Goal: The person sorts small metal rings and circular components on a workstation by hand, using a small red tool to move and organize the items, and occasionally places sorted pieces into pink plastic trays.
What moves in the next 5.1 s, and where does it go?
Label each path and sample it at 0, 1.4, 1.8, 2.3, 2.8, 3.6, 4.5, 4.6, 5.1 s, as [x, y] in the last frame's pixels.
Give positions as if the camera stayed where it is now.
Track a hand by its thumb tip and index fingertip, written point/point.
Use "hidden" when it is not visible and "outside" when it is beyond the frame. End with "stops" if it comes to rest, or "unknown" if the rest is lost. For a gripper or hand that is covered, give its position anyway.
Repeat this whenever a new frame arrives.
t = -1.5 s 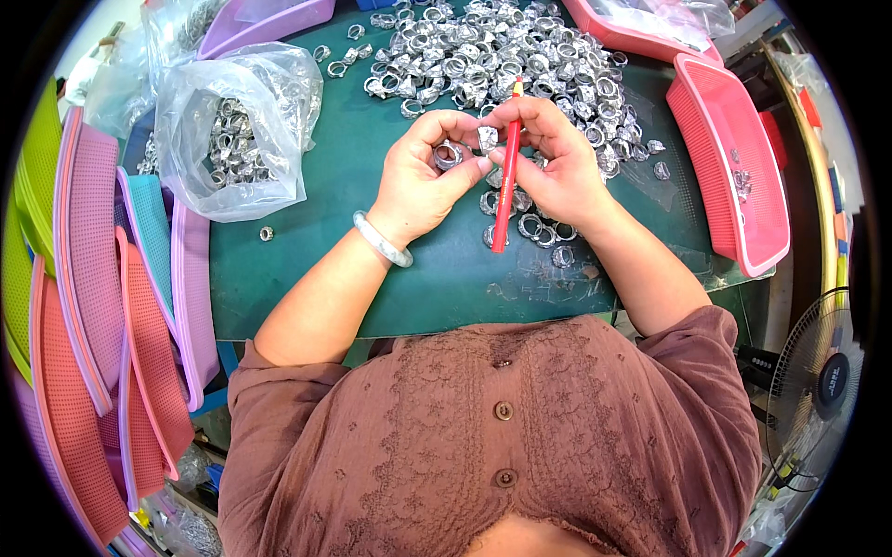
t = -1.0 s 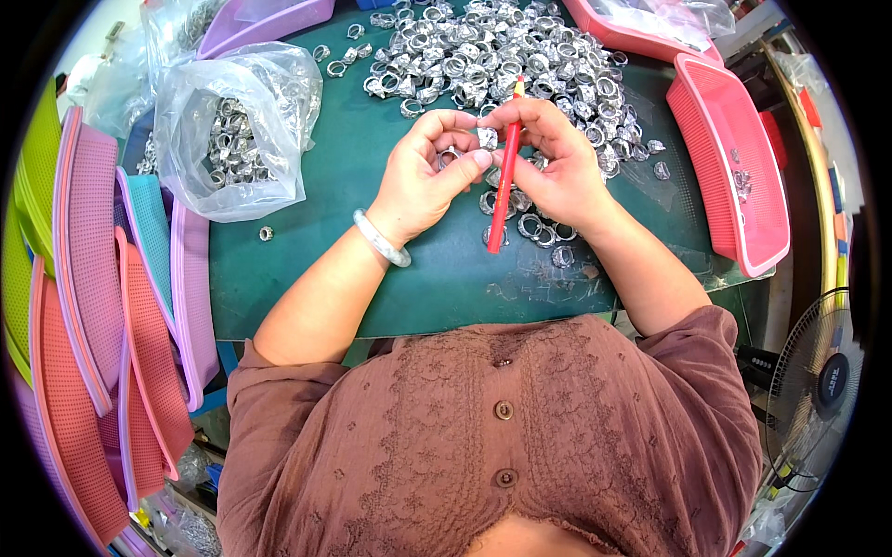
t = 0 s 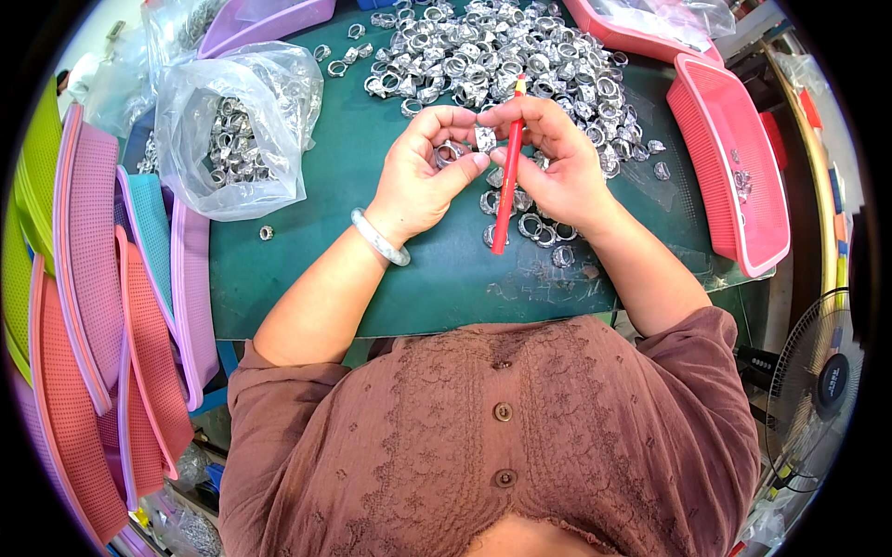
red pencil: [510, 167] [507, 167] [507, 167] [508, 165] [509, 166] [584, 137] [578, 144] stops
silver metal ring: [445, 156] [445, 162] [449, 158] [465, 177] [460, 175] stops
left hand: [485, 161]/[475, 122] [483, 158]/[484, 133] [479, 152]/[487, 140] [475, 140]/[490, 132] [471, 141]/[483, 139] stops
right hand: [500, 153]/[498, 114] [501, 154]/[498, 117] [501, 153]/[497, 117] [503, 148]/[501, 112] [504, 149]/[500, 114] [525, 122]/[511, 100] unknown

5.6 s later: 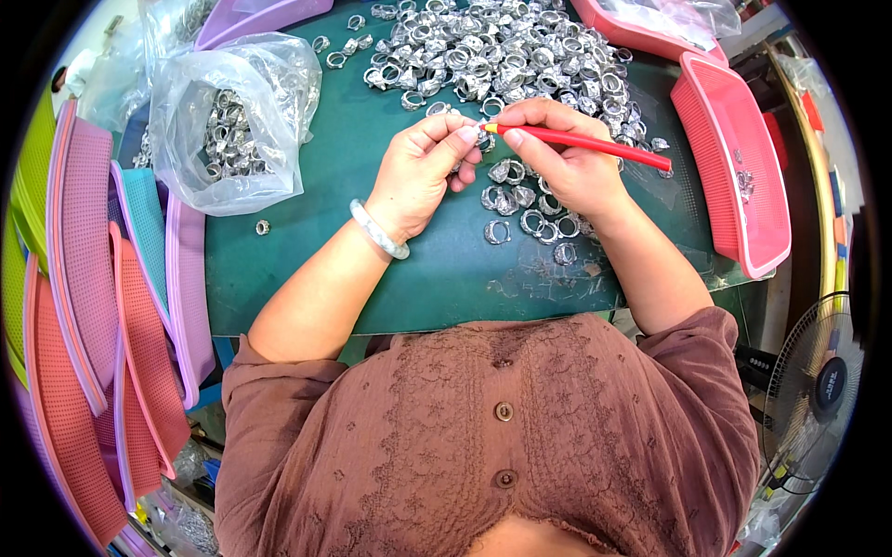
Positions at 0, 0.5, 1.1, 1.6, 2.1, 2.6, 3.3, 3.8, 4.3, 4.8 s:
red pencil: [578, 142] [583, 139] [585, 137] [578, 142] [560, 156] [560, 158] [559, 158] [557, 157] [556, 160] [553, 163]
left hand: [469, 132]/[479, 132] [468, 132]/[478, 132] [468, 131]/[478, 131] [465, 128]/[475, 127] [463, 129]/[476, 129] [466, 129]/[478, 132] [469, 137]/[480, 132] [473, 144]/[482, 133] stops
right hand: [510, 136]/[503, 123] [513, 133]/[506, 123] [516, 129]/[508, 116] [518, 122]/[507, 93] [507, 139]/[496, 99] stops

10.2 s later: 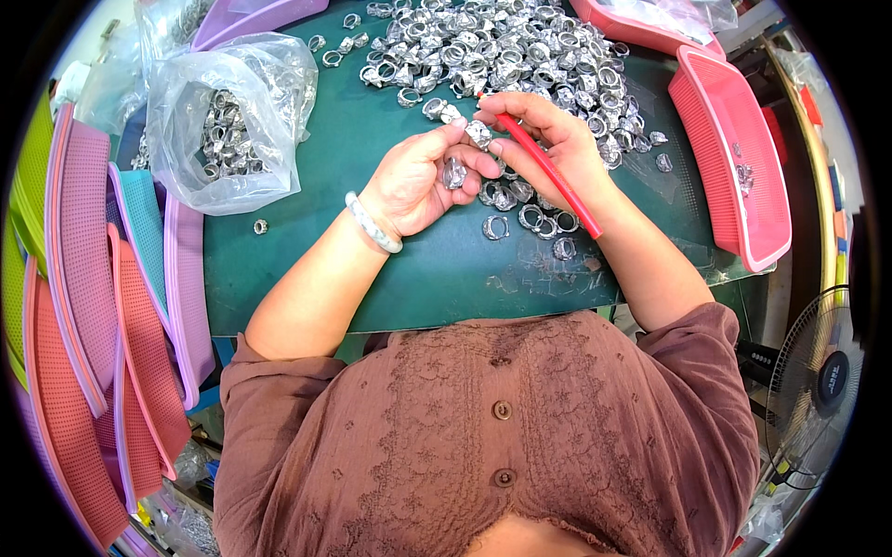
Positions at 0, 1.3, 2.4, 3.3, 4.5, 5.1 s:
red pencil: [546, 163] [545, 161] [550, 159] [561, 145] [568, 144] [553, 155]
silver metal ring: [435, 107] [435, 107] [435, 107] [435, 107] [494, 117] [489, 120]
left hand: [454, 122]/[485, 132] [453, 122]/[484, 136] [457, 136]/[487, 113] [285, 81]/[273, 53] [485, 139]/[485, 128] [483, 138]/[492, 129]
right hand: [495, 144]/[487, 106] [496, 141]/[485, 105] [505, 133]/[493, 92] [517, 114]/[509, 81] [503, 130]/[500, 82] [500, 143]/[496, 90]

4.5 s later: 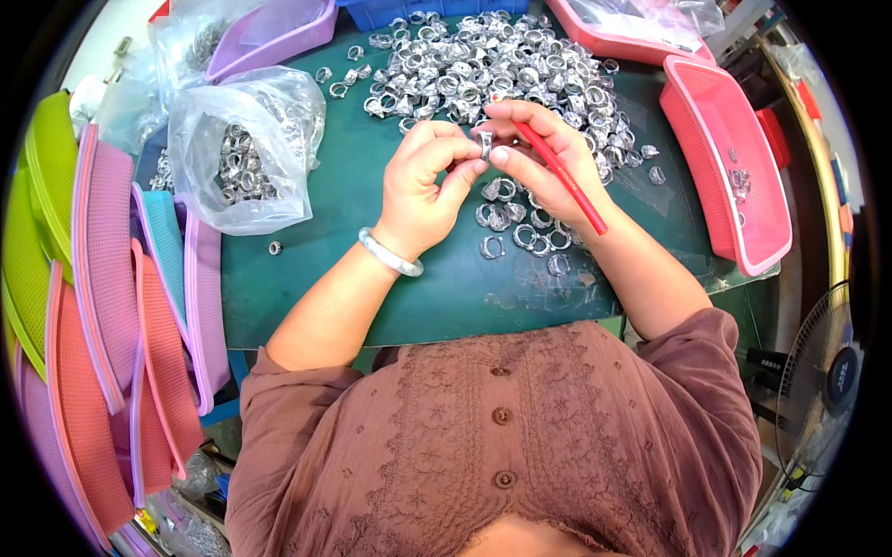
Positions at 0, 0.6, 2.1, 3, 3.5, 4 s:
red pencil: [555, 164] [541, 176] [542, 175] [545, 173] [542, 179] [541, 180]

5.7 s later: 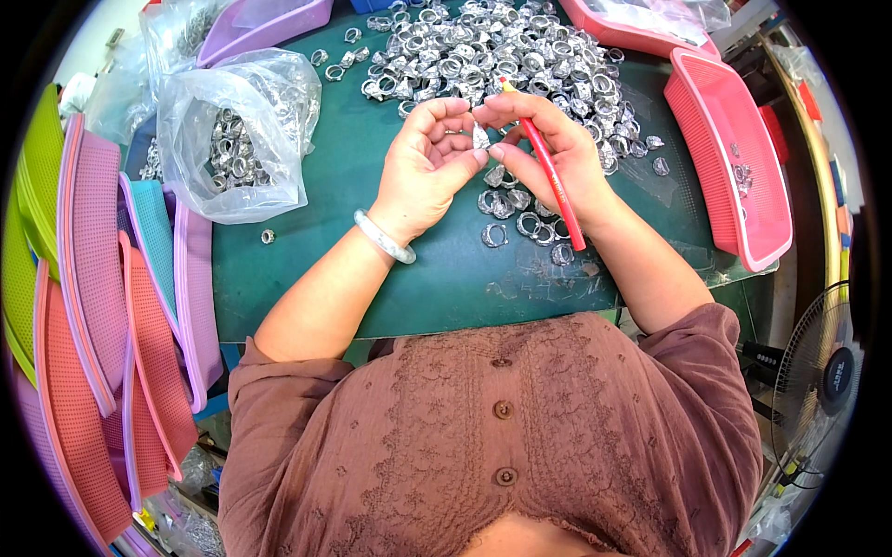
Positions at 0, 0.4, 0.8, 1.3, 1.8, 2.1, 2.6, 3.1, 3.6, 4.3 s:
silver metal ring: [479, 136] [480, 137] [479, 137] [470, 127] [440, 135] hidden hidden hidden hidden hidden
silver metal ring: hidden hidden hidden hidden [480, 147] [480, 146] [480, 123] [484, 128] stops
left hand: [482, 154]/[466, 104] [483, 156]/[464, 102] [481, 157]/[464, 102] [465, 141]/[467, 102] [427, 115]/[458, 112] [467, 166]/[475, 152] [472, 142]/[471, 133] [480, 149]/[479, 137] stops
right hand: [497, 151]/[492, 103] [498, 151]/[493, 106] [498, 152]/[494, 105] [503, 143]/[498, 102] [512, 128]/[506, 91] [512, 126]/[506, 91] [503, 137]/[497, 98] [499, 142]/[493, 102] [499, 139]/[492, 104] unknown

